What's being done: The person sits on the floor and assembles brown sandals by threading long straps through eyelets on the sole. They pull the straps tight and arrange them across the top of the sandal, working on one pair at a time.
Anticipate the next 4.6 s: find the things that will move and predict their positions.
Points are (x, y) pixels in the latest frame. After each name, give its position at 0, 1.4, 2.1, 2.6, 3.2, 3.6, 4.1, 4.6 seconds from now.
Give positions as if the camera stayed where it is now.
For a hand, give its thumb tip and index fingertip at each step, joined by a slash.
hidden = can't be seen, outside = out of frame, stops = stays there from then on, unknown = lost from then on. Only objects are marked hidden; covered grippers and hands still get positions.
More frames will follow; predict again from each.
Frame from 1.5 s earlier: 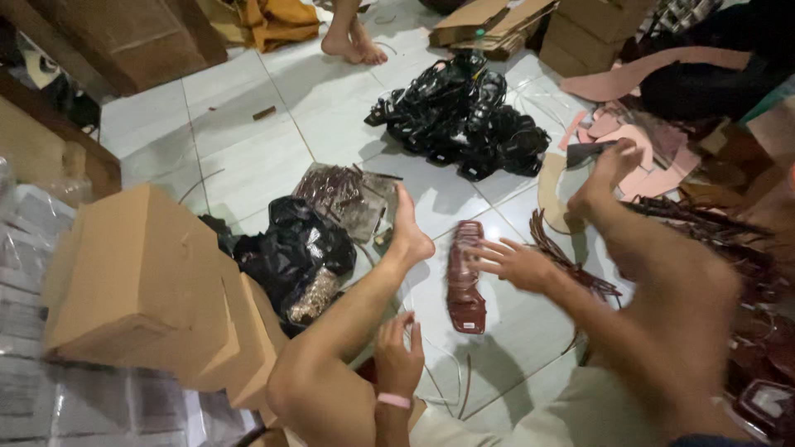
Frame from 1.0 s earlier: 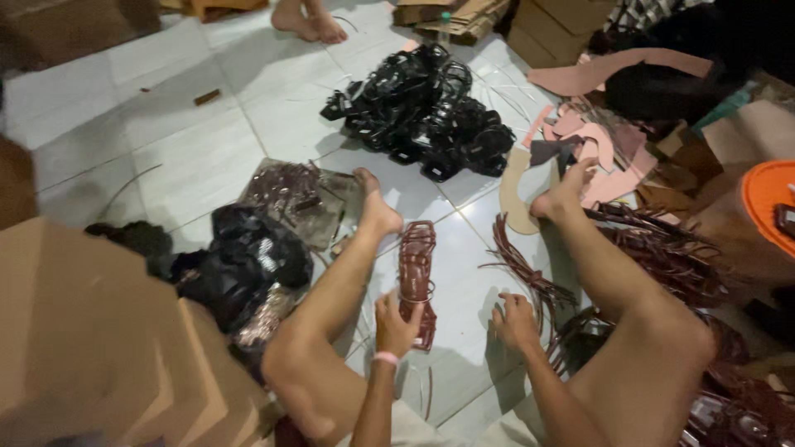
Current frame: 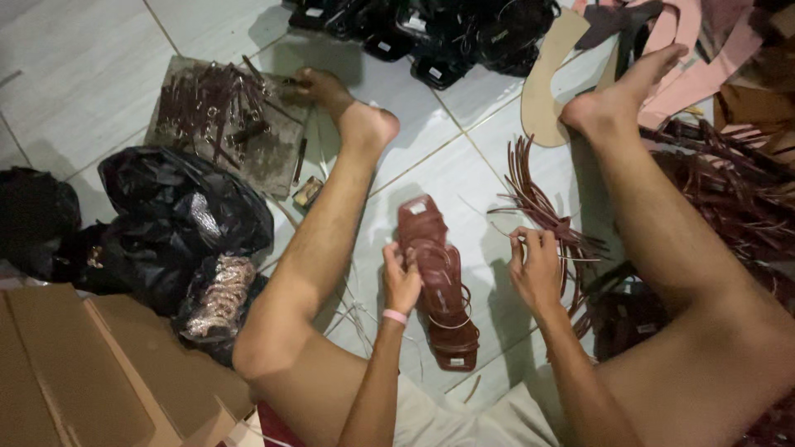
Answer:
brown strappy sandal: (429, 258) (463, 292) (463, 292) (463, 292) (463, 292) (463, 292) (463, 292) (464, 299)
brown strappy sandal: (448, 323) (401, 282) stops
long thin brown strap: (547, 248) (777, 394) (530, 320) (573, 280) (540, 295) stops
bundle of brown straps: (547, 211) (547, 211) (547, 211) (547, 211) (547, 211) (544, 223) (542, 217) (529, 248)
left hand: (413, 254)/(400, 243) (499, 321)/(480, 277) (538, 355)/(537, 338) (503, 351)/(495, 336) (458, 301)/(451, 281) (452, 300)/(445, 281) stops
right hand: (514, 242)/(517, 236) (777, 395)/(790, 337) (513, 315)/(505, 288) (557, 285)/(577, 276) (536, 291)/(547, 285) (567, 226)/(583, 206) (530, 206)/(537, 200) (614, 225)/(615, 222)

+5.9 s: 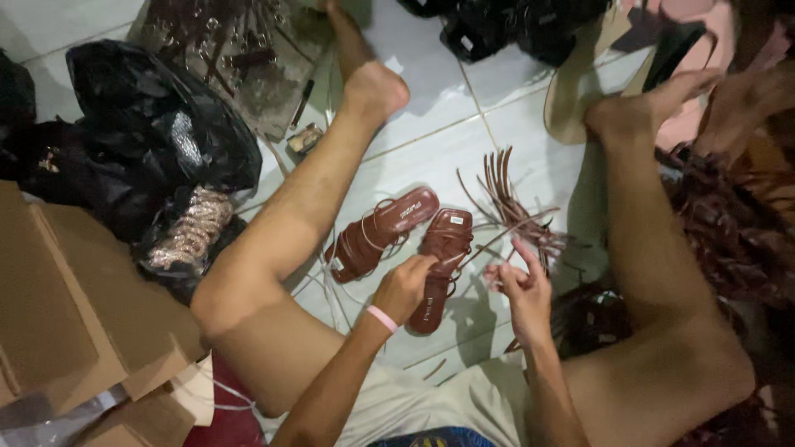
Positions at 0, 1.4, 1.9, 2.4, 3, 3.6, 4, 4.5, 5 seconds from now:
brown strappy sandal: (439, 267) (445, 277) (445, 276) (449, 280) (450, 284) (444, 282) (446, 279) stops
long thin brown strap: (494, 240) (470, 257) (480, 296) (471, 303) (482, 286) (480, 269) (486, 272) (479, 293) (463, 286)
left hand: (421, 272)/(433, 259) (455, 287)/(456, 281) (450, 277)/(452, 273) (450, 277)/(451, 274) (455, 285)/(456, 282) (458, 285)/(457, 280) (444, 274)/(441, 269) (449, 274)/(450, 271) (453, 279)/(450, 275)
right hand: (505, 266)/(514, 246) (466, 261)/(463, 257) (490, 289)/(472, 285) (473, 313)/(467, 303) (468, 315)/(473, 306) (483, 292)/(477, 294) (510, 301)/(504, 309) (493, 343)/(489, 331) (456, 311)/(453, 305)

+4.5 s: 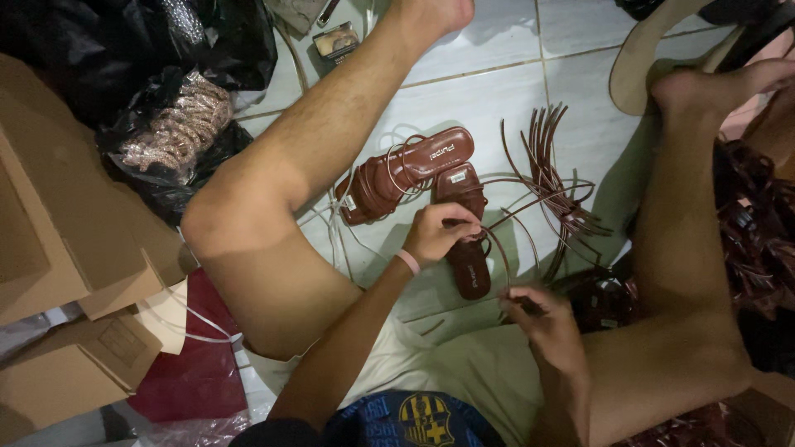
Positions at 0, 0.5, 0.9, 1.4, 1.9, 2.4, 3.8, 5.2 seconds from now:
brown strappy sandal: (463, 230) (464, 224) (464, 219) (461, 224) (455, 230) (449, 231) stops
long thin brown strap: (503, 255) (489, 243) (481, 248) (476, 244) (482, 236) (485, 269) (481, 263) (479, 256)
left hand: (476, 227)/(477, 224) (476, 233)/(473, 228) (479, 232)/(475, 228) (473, 231)/(474, 227) (472, 231)/(474, 229) (465, 221)/(466, 220) (460, 235)/(467, 221) (461, 235)/(465, 224)
right hand: (505, 307)/(503, 294) (477, 268)/(478, 262) (458, 260)/(461, 265) (474, 254)/(481, 244) (490, 246)/(490, 243) (513, 309)/(506, 310) (485, 282)/(483, 264) (508, 244)/(523, 227)

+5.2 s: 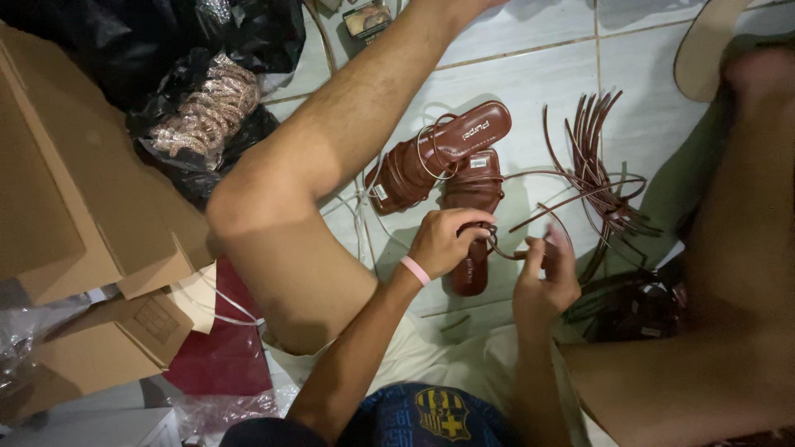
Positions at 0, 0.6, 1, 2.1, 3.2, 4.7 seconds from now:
long thin brown strap: (503, 253) (494, 244) stops
left hand: (485, 230)/(490, 219) (485, 235)/(482, 206) (487, 232)/(488, 214) (495, 235)/(492, 223) (478, 227)/(489, 208) (455, 257)/(483, 242)
right hand: (536, 242)/(553, 225) (505, 246)/(506, 232) (502, 241)/(505, 232) (507, 245)/(507, 238) (500, 239)/(514, 215) (509, 236)/(511, 228)

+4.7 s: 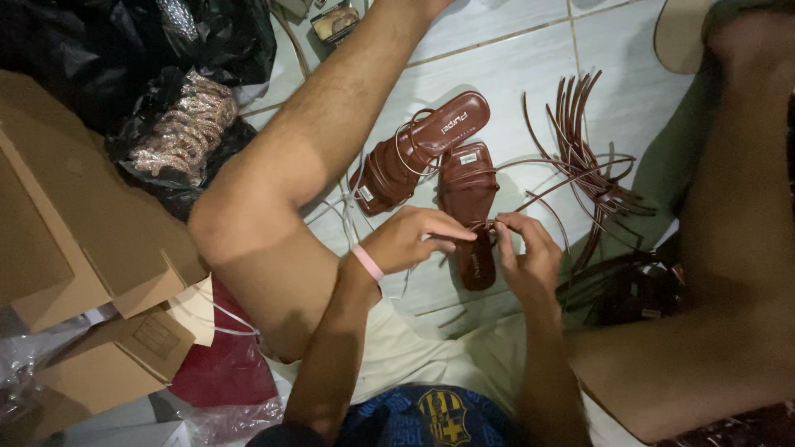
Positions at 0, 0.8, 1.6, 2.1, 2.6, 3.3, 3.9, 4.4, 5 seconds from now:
brown strappy sandal: (471, 214) (461, 212) (464, 209) (465, 211) (464, 212) (462, 214) (462, 213) (461, 218) (456, 223)
long thin brown strap: (486, 230) (481, 226) (478, 222) (478, 228) (475, 229) (473, 231) (469, 223) (472, 224) (474, 235)
left hand: (447, 251)/(473, 235) (439, 241)/(456, 242) (451, 234)/(464, 224) (461, 236)/(466, 228) (463, 230)/(459, 230) (468, 227)/(467, 224) (465, 224)/(461, 224) (457, 224)/(467, 198) (462, 233)/(481, 225)
right hand: (501, 226)/(503, 218) (474, 231)/(479, 204) (475, 230)/(483, 211) (475, 235)/(481, 215) (473, 234)/(480, 215) (469, 244)/(480, 211) (478, 233)/(474, 216) (479, 230)/(478, 217) (482, 236)/(481, 224)

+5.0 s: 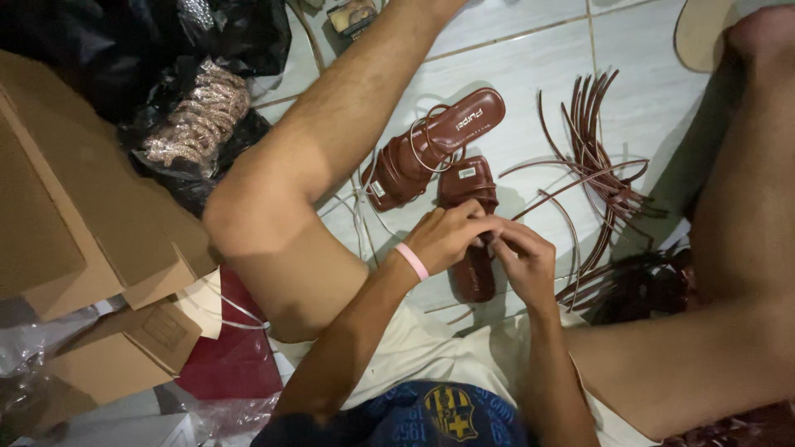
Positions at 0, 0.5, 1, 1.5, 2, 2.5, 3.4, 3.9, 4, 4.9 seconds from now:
brown strappy sandal: (470, 226) (460, 238) stops
left hand: (475, 237)/(495, 229) (470, 243)/(493, 243) (462, 251)/(488, 247) (458, 261)/(470, 230) (476, 257)/(478, 241) (470, 253)/(468, 238) (442, 256)/(461, 227) (475, 260)/(475, 237) (477, 258)/(474, 238) (465, 257)/(469, 236)
right hand: (495, 239)/(495, 227) (491, 246)/(490, 231) (492, 237)/(491, 233) (506, 243)/(508, 232) (474, 257)/(497, 227) (481, 258)/(497, 246) (489, 253)/(483, 245) (489, 255)/(484, 249) (488, 253)/(483, 249) (486, 251)/(483, 235)

